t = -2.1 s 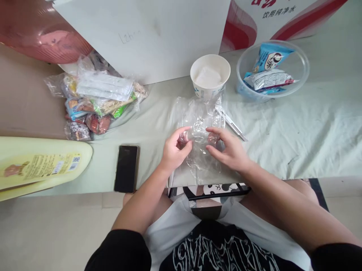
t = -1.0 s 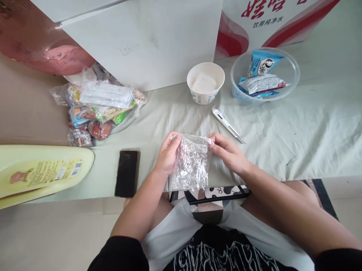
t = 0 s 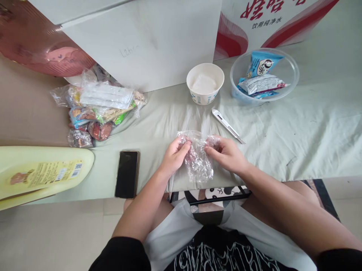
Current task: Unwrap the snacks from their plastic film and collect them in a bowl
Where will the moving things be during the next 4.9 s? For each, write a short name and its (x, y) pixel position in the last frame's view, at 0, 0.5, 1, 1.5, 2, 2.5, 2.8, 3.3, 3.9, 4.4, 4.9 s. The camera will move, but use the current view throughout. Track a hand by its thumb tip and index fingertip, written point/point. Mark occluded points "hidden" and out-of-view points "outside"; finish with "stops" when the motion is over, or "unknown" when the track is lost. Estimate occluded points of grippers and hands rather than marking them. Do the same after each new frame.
clear plastic film: (197, 156) (198, 153) (200, 155) (199, 157) (199, 146) (195, 149) (196, 155) (183, 101) (204, 83) (201, 84) (201, 84)
clear plastic film: (106, 95) (106, 95) (106, 95) (106, 95) (106, 95) (106, 95) (106, 95) (106, 95) (106, 95) (125, 105) (161, 122)
long white snack packets: (106, 96) (106, 96) (106, 96) (106, 96) (106, 96) (106, 96) (106, 96) (106, 96) (106, 96) (125, 105) (161, 122)
left hand: (193, 141)/(191, 145) (192, 141)/(189, 140) (190, 143)/(188, 144) (184, 144)/(188, 148) (176, 143)/(176, 143) (194, 150)/(198, 143) (200, 156)/(196, 147) (188, 103)/(180, 107) (200, 78)/(202, 79) (134, 117)/(121, 97) (169, 136)/(159, 112)
right hand: (204, 147)/(208, 151) (207, 143)/(211, 148) (209, 147)/(207, 145) (207, 146)/(208, 154) (206, 149)/(211, 150) (202, 153)/(201, 140) (201, 155)/(202, 150) (224, 130)/(221, 129) (227, 126)/(225, 127) (215, 136)/(215, 135) (214, 138)/(213, 134)

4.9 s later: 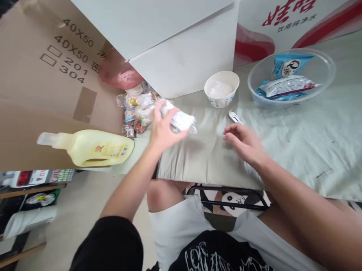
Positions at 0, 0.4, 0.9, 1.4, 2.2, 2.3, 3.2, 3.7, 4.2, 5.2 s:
clear plastic film: (178, 119) (212, 128) (190, 141) (195, 133) (199, 134) (202, 136) (203, 137) (202, 137) (202, 136) (200, 133)
long white snack packets: (178, 119) (213, 127) (191, 139) (196, 132) (200, 133) (203, 136) (204, 136) (202, 136) (202, 135) (200, 133)
left hand: (185, 132)/(179, 112) (205, 149)/(194, 126) (200, 137)/(205, 137) (205, 140)/(210, 136) (212, 155)/(215, 143) (213, 157)/(217, 144) (211, 152)/(211, 135) (209, 151)/(209, 136) (207, 150)/(205, 139) (203, 146)/(200, 137)
right hand: (223, 136)/(223, 133) (216, 142)/(215, 137) (205, 160)/(199, 147) (203, 151)/(203, 153) (209, 147)/(215, 141) (211, 147)/(215, 136) (211, 144)/(208, 137) (213, 144)/(209, 137) (213, 144)/(208, 137) (220, 140)/(213, 136)

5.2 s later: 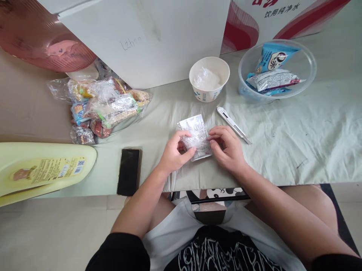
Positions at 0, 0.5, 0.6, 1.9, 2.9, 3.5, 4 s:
clear plastic film: (195, 138) (181, 128) (179, 128) (199, 159) (181, 134) (196, 139) (196, 141)
long white snack packets: (195, 137) (181, 128) (180, 127) (198, 158) (183, 135) (197, 139) (196, 140)
white utility knife: (233, 124) (229, 120) (227, 120) (237, 118) (238, 121) stops
left hand: (195, 149)/(190, 138) (183, 139)/(175, 129) (182, 138)/(174, 129) (192, 163)/(199, 153) (181, 133)/(169, 116) (163, 133)/(164, 126) (183, 143)/(184, 139)
right hand: (214, 141)/(208, 137) (230, 126)/(229, 119) (230, 126)/(227, 120) (227, 123)/(227, 119) (204, 150)/(196, 132) (235, 134)/(231, 130) (208, 142)/(208, 139)

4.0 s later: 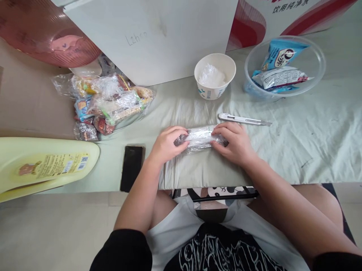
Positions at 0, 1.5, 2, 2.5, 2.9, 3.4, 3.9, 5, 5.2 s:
clear plastic film: (200, 139) (200, 142) (191, 143) (191, 141) (186, 137) (192, 148) (189, 150) (191, 144) (200, 139)
long white snack packets: (200, 138) (203, 142) (201, 146) (199, 146) (197, 149) (235, 131) (304, 43) (286, 54) (286, 54)
left hand: (187, 141)/(188, 136) (172, 136)/(173, 141) (164, 119)/(167, 131) (168, 120)/(169, 131) (155, 111)/(158, 128) (153, 110)/(157, 124) (157, 113)/(160, 125) (153, 116)/(151, 115) (179, 148)/(173, 137)
right hand: (212, 140)/(212, 136) (235, 131)/(234, 133) (232, 135)/(224, 134) (207, 148)/(209, 150) (205, 150)/(198, 140) (239, 142)/(239, 134) (321, 37)/(346, 13) (229, 142)/(239, 152) (232, 134)/(239, 143)

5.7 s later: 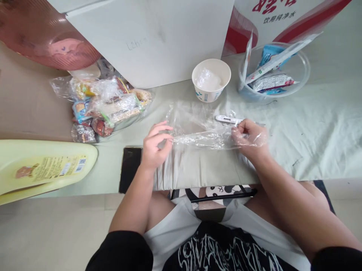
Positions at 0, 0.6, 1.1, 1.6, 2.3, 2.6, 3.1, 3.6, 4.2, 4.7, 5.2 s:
clear plastic film: (205, 132) (201, 129) (198, 135) (197, 134) (193, 130) (196, 145) (201, 165) (199, 141) (202, 143) (196, 137) (197, 161)
left hand: (171, 140)/(174, 143) (173, 136)/(164, 122) (169, 133)/(162, 124) (170, 131)/(167, 124) (169, 136)/(169, 127) (172, 137)/(173, 126) (190, 154)/(189, 147) (182, 132)/(173, 118) (190, 137)/(187, 123) (185, 138)/(189, 133) (182, 136)/(182, 146)
right hand: (232, 130)/(241, 136) (232, 127)/(231, 135) (228, 131)/(233, 134) (224, 134)/(229, 125) (223, 137)/(216, 130) (215, 150)/(212, 151) (204, 154)/(192, 139) (200, 143)/(205, 121) (218, 133)/(229, 110) (209, 141)/(207, 132) (214, 141)/(216, 150)

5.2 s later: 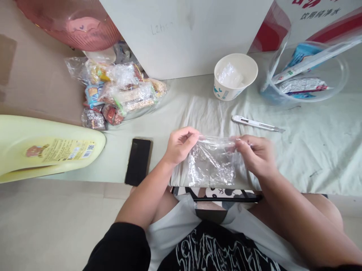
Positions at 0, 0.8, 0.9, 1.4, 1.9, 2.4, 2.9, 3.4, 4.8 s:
clear plastic film: (212, 160) (211, 173) (212, 170) (218, 145) (220, 141) (223, 147) (224, 142) (222, 141) (218, 150)
left hand: (200, 132)/(197, 142) (216, 146)/(215, 153) (217, 147)/(216, 148) (205, 133)/(205, 127) (206, 135)/(206, 132) (206, 137)/(206, 138) (206, 137)/(205, 137) (204, 136)/(203, 135) (218, 144)/(213, 146)
right hand: (233, 140)/(232, 151) (223, 159)/(218, 149) (218, 156)/(220, 155) (225, 145)/(226, 141) (231, 140)/(235, 149) (236, 145)/(235, 141) (257, 128)/(236, 132) (245, 128)/(242, 119) (222, 145)/(218, 142)

